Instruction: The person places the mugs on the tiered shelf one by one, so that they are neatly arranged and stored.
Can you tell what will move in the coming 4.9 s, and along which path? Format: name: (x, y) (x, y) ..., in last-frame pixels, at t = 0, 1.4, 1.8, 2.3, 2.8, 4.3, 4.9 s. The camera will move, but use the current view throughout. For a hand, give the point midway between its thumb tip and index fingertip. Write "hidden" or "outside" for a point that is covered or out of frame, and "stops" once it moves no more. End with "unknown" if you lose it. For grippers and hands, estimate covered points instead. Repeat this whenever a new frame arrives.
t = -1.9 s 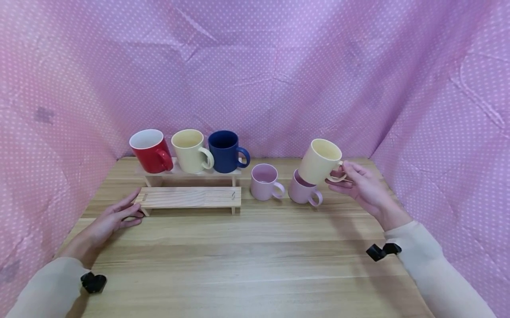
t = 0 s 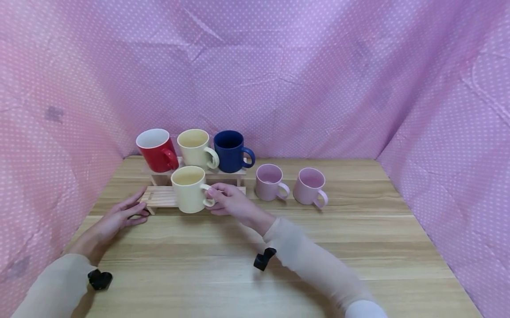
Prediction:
pale yellow mug: (190, 189) (164, 188) stops
right hand: (203, 194) (172, 201) (173, 202) (186, 205) (206, 210) (330, 180) (317, 195)

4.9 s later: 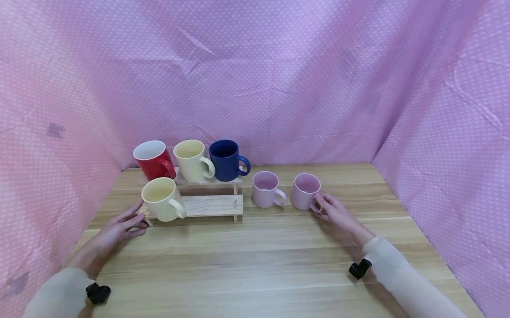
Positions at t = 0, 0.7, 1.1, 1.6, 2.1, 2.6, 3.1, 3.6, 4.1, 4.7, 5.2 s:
pink mug: (305, 192) (305, 191) (305, 191) (306, 191) (309, 191) (307, 177) (283, 177) (254, 179) (213, 192) (198, 197) (193, 196)
right hand: (313, 200) (316, 204) (314, 201) (314, 201) (320, 199) (320, 189) (301, 189) (269, 190) (225, 199) (206, 203) (202, 204)

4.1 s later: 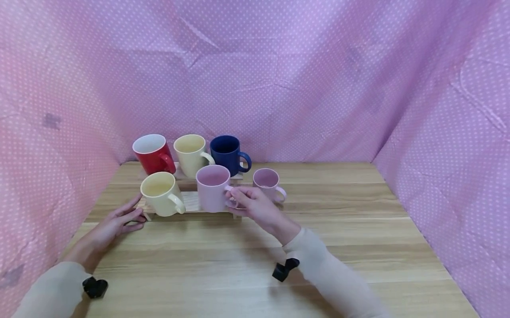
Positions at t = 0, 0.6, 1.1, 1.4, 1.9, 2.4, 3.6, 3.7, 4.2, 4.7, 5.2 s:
pink mug: (214, 188) (198, 192) (193, 192) stops
right hand: (225, 196) (206, 199) (202, 200) (202, 202) (203, 203) (203, 202) (268, 186) (276, 182) (281, 185) (274, 191) (273, 193)

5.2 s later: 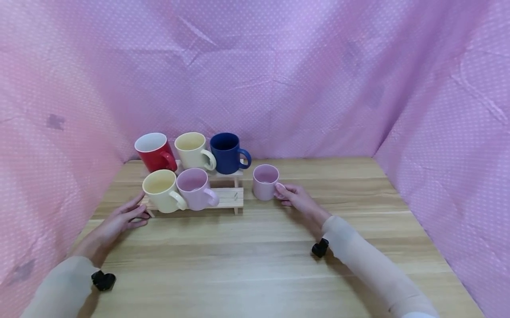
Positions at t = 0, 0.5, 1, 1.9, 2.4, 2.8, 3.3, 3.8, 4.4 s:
pink mug: (266, 182) (266, 182) (265, 182) (259, 187) (244, 185) (234, 189) (228, 188) stops
right hand: (273, 189) (273, 189) (273, 191) (272, 191) (255, 191) (247, 196) (239, 196) stops

